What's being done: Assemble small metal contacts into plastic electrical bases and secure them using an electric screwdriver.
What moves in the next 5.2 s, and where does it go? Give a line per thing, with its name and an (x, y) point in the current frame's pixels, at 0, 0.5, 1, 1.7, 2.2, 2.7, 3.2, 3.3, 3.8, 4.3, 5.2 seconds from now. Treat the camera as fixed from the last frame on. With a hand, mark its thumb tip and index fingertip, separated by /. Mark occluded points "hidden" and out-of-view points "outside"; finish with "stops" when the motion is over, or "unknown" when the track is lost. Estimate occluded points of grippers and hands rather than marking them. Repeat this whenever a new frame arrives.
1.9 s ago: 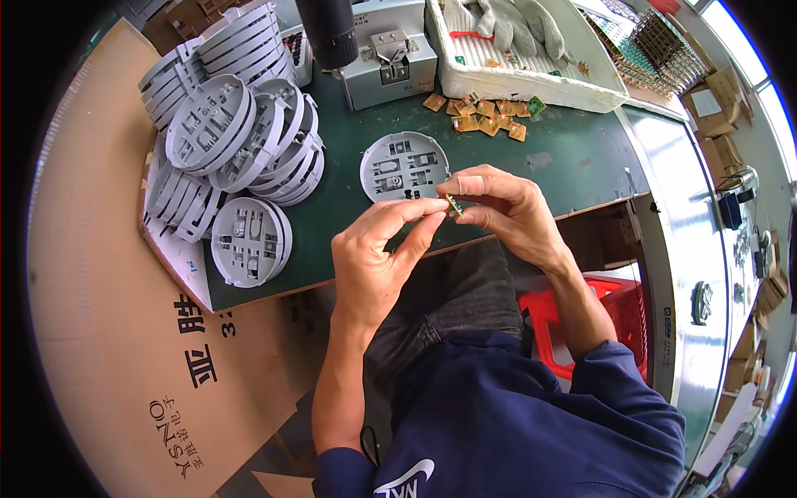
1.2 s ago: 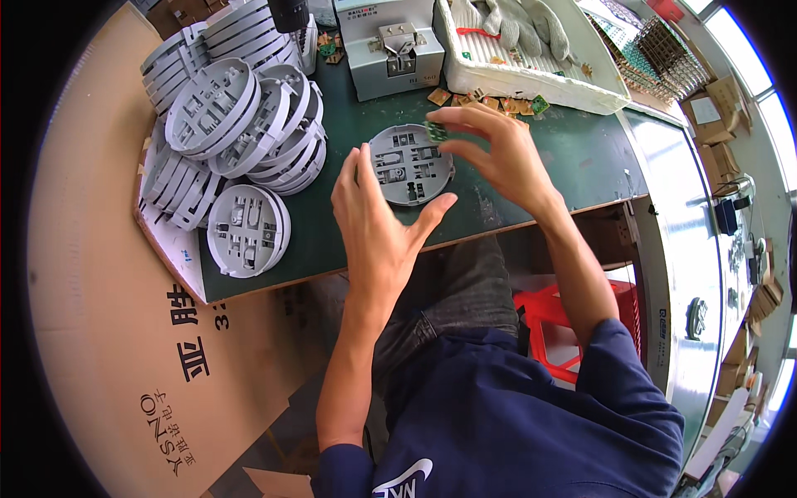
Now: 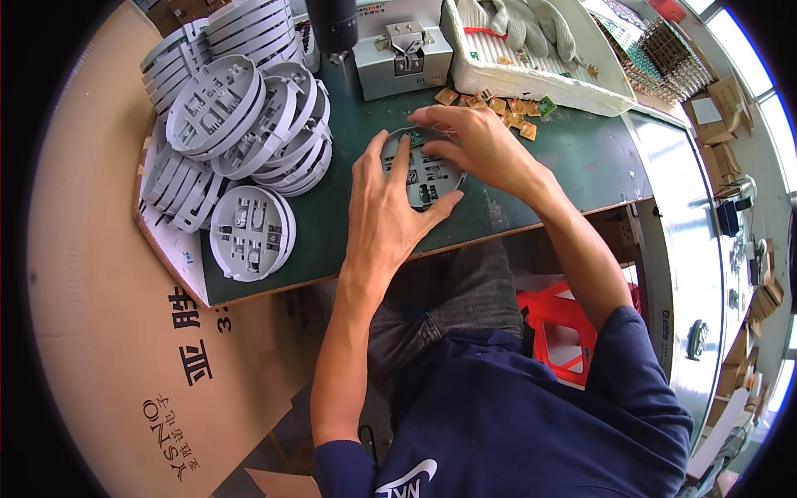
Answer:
round grey plastic base: (422, 168) (421, 169) (422, 168) (421, 168) (421, 167) (423, 168) (422, 167) (422, 170) (422, 169) (421, 168) (469, 183)
small green circuit board with contacts: (416, 139) (414, 143) (415, 141) (415, 141) (415, 141) (415, 141) (415, 141) (415, 141) (415, 141) (415, 141) (456, 141)
black electric screwdriver: (333, 22) (333, 22) (333, 22) outside (430, 35) (426, 45) (411, 51) (407, 51) (406, 51) (399, 45) outside
right hand: (427, 146)/(418, 123) (430, 145)/(429, 134) (417, 26)/(420, 5) outside outside (379, 10)/(391, 23) (358, 27)/(372, 31) (353, 31)/(367, 32) (353, 40)/(368, 43) (348, 39)/(359, 35) (479, 164)/(454, 152)

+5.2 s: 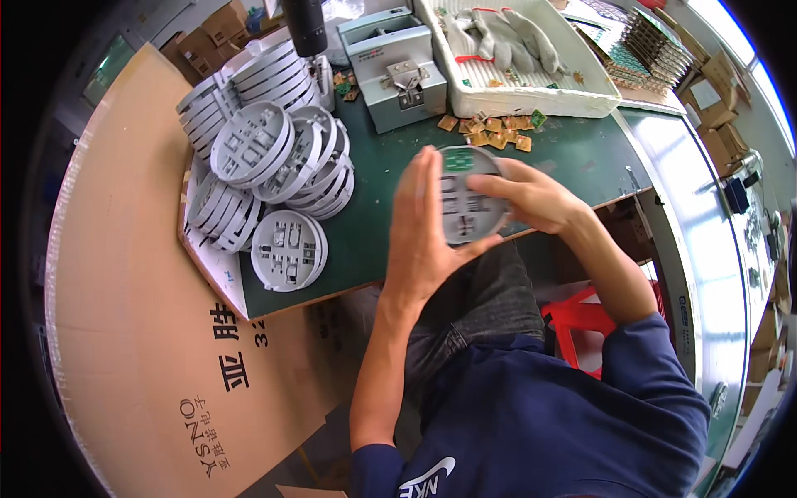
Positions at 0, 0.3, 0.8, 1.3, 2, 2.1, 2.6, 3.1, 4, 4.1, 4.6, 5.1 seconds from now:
round grey plastic base: (468, 194) (685, 157) hidden hidden hidden hidden hidden hidden hidden hidden hidden hidden
round grey plastic base: (285, 250) (285, 250) (286, 250) (298, 269) (308, 256) (304, 260) (296, 252) (291, 245) (415, 224) (415, 224) (421, 218) (394, 215)
small green circuit board with contacts: hidden hidden hidden (476, 130) (406, 185) (361, 213) (333, 210) (338, 230) (470, 170) (470, 174) (472, 175) (480, 164)
left hand: (497, 240)/(430, 154) (345, 256)/(289, 231) (313, 263)/(265, 241) (340, 282)/(273, 248) (348, 269)/(290, 235) (343, 268)/(283, 241) (331, 281)/(253, 238) (323, 263)/(270, 214) (414, 275)/(410, 178) (417, 276)/(423, 185) (437, 257)/(429, 179) (326, 208)/(404, 174)
right hand: (476, 178)/(457, 171) (689, 169)/(691, 141) (658, 155)/(659, 136) (479, 140)/(480, 126) (419, 178)/(412, 176) (374, 209)/(368, 208) (336, 212)/(339, 205) (344, 235)/(342, 227) (473, 181)/(467, 160) (472, 183)/(464, 163) (480, 184)/(471, 164) (484, 179)/(483, 155)

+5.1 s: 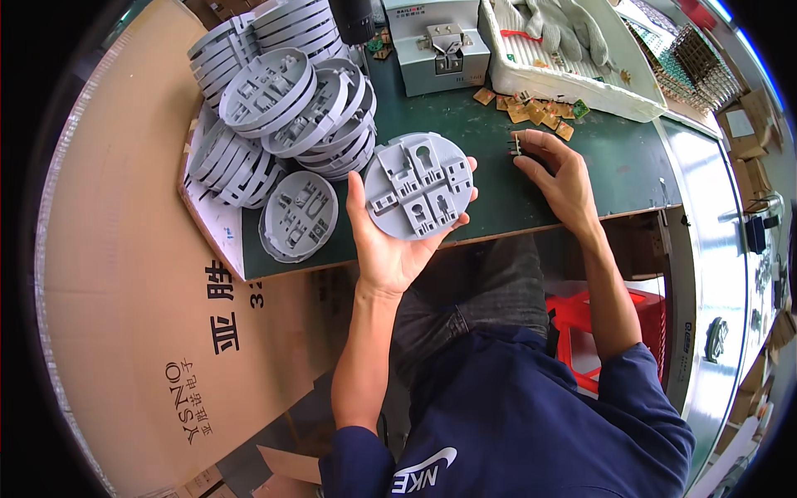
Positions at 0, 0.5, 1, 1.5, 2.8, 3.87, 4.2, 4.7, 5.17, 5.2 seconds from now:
round grey plastic base: (417, 186) (422, 188) (392, 328) outside hidden hidden hidden hidden hidden hidden
round grey plastic base: (301, 214) (301, 214) (301, 214) (301, 214) (415, 224) (422, 134) (416, 135) (398, 177) (386, 186) (386, 187)
small green circuit board with contacts: (516, 144) (516, 148) hidden hidden (518, 146) (510, 126) (509, 136) (518, 134) (511, 138) (511, 138)
left hand: (341, 168)/(433, 142) (353, 170)/(433, 149) (349, 322)/(398, 297) outside/(307, 484) (423, 264)/(421, 187) (456, 208)/(464, 156) (425, 184)/(417, 99) (343, 179)/(401, 135) (311, 190)/(392, 142) (311, 190)/(392, 143)
right hand: (518, 161)/(520, 136) (520, 163)/(520, 139) (539, 148)/(534, 126) (544, 138)/(539, 118) (521, 162)/(520, 137) (509, 139)/(512, 118) (507, 151)/(508, 131) (516, 148)/(518, 127) (508, 155)/(510, 128) (508, 155)/(510, 128)

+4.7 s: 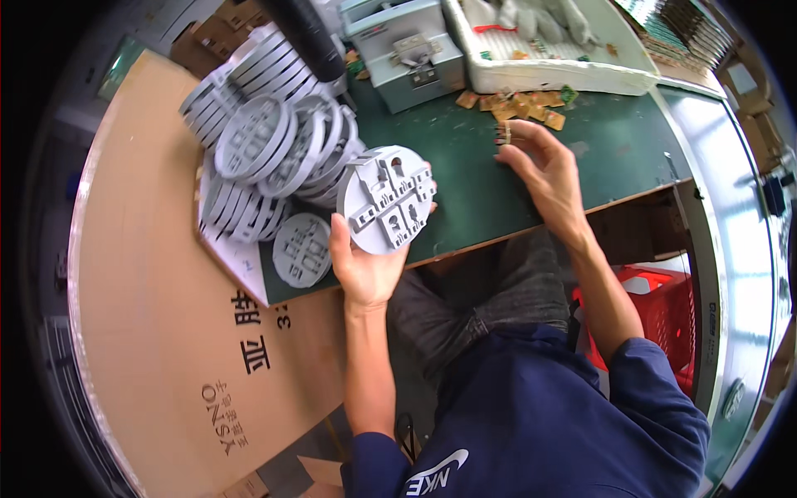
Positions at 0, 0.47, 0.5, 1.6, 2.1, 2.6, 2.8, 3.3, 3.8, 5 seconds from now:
round grey plastic base: (385, 199) (377, 208) (377, 209) (390, 216) (434, 193) (432, 193) (432, 195) (432, 195) (434, 194) hidden
small green circuit board with contacts: (504, 133) (497, 139) (497, 140) (496, 141) (488, 161) (465, 163) (444, 158) (447, 178) (416, 164) (421, 171)
left hand: (331, 212)/(386, 156) (309, 222)/(378, 165) (309, 222)/(379, 165) (341, 237)/(399, 170) (475, 211)/(439, 161) (446, 197)/(417, 167) (440, 192)/(416, 168) (431, 190)/(426, 177) (477, 212)/(391, 172) unknown
right hand: (504, 148)/(503, 125) (497, 156)/(496, 128) (497, 157)/(496, 128) (496, 160)/(495, 130) (486, 179)/(484, 148) (476, 180)/(461, 150) (461, 171)/(443, 144) (459, 189)/(438, 165) (433, 169)/(415, 150) (466, 181)/(431, 166)

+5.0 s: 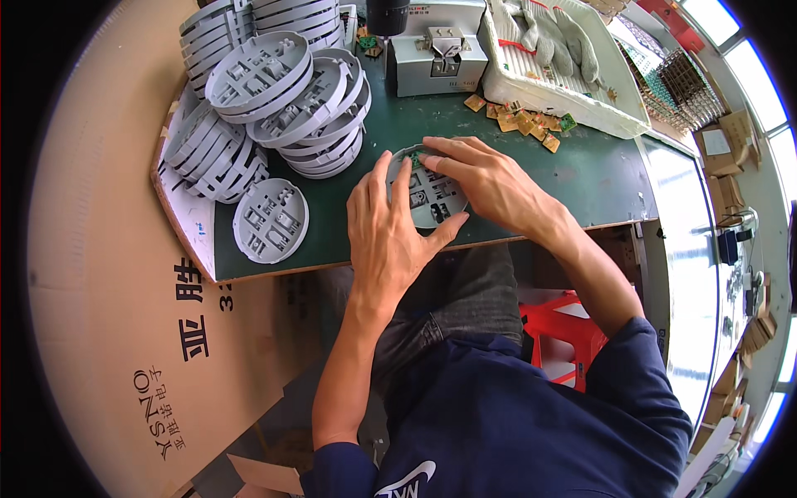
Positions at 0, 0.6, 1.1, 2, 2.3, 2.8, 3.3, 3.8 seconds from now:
black electric screwdriver: (387, 15) (387, 15) outside (455, 45) (446, 51) (436, 58) (409, 66) (408, 71)
right hand: (458, 180)/(428, 157) (420, 35)/(424, 2) outside (407, 39)/(399, 32) (399, 46)/(392, 12) (386, 59)/(398, 53) (362, 68)/(363, 37) (358, 74)/(357, 24)

